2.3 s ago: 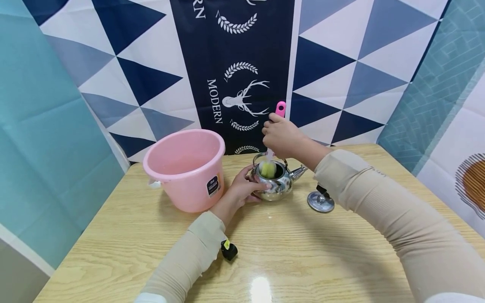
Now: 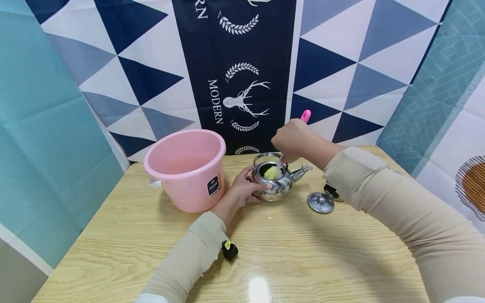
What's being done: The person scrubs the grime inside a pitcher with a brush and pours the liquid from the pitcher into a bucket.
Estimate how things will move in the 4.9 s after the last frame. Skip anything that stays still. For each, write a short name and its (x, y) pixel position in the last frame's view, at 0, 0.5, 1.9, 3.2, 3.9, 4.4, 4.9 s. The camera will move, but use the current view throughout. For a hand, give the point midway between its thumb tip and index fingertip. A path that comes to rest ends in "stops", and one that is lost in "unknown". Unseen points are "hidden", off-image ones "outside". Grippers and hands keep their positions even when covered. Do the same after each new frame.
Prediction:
right hand: (293, 158) (287, 159) (287, 161) (285, 163) (288, 155) (290, 162) (282, 159)

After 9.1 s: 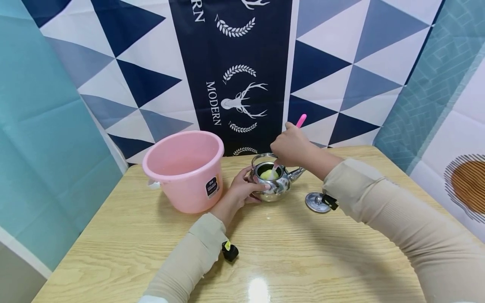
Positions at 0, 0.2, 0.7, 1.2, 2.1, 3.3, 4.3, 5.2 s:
pink-handled sponge brush: (284, 151) (281, 150) (276, 147) (284, 148) (271, 146) (281, 147) stops
right hand: (287, 162) (282, 160) (281, 154) (287, 155) (274, 150) (282, 157) (289, 152) (281, 158)

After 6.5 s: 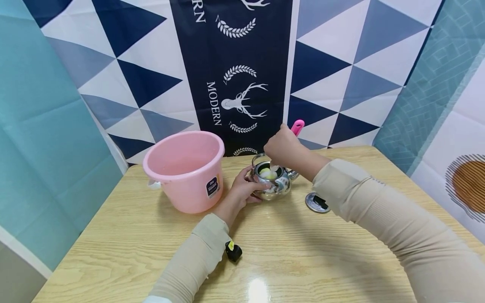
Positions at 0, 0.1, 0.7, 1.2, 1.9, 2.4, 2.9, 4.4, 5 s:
right hand: (283, 163) (282, 162) (284, 151) (286, 159) (287, 155) (293, 160) (287, 161) (289, 163) (283, 153)

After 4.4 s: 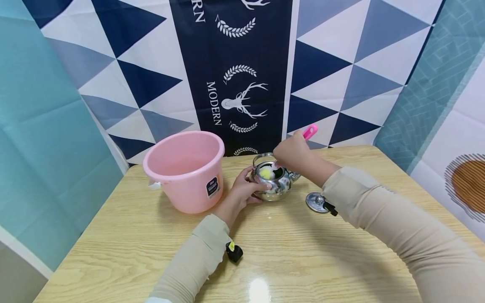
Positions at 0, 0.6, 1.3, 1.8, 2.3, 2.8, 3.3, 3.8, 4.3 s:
right hand: (290, 163) (283, 153) (296, 162) (292, 164) (283, 154) (287, 154) (291, 162) (292, 158) (289, 154)

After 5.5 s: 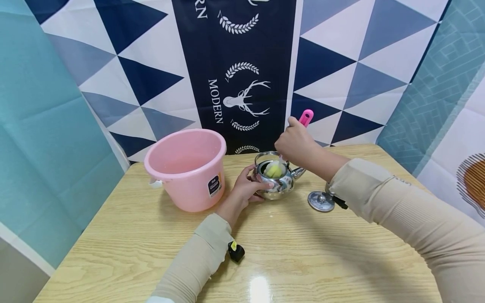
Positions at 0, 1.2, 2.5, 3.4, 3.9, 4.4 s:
pink-handled sponge brush: (288, 147) (291, 144) (303, 149) (318, 145) (328, 155) (327, 167)
right hand: (294, 154) (298, 150) (308, 156) (326, 150) (335, 156) (337, 168)

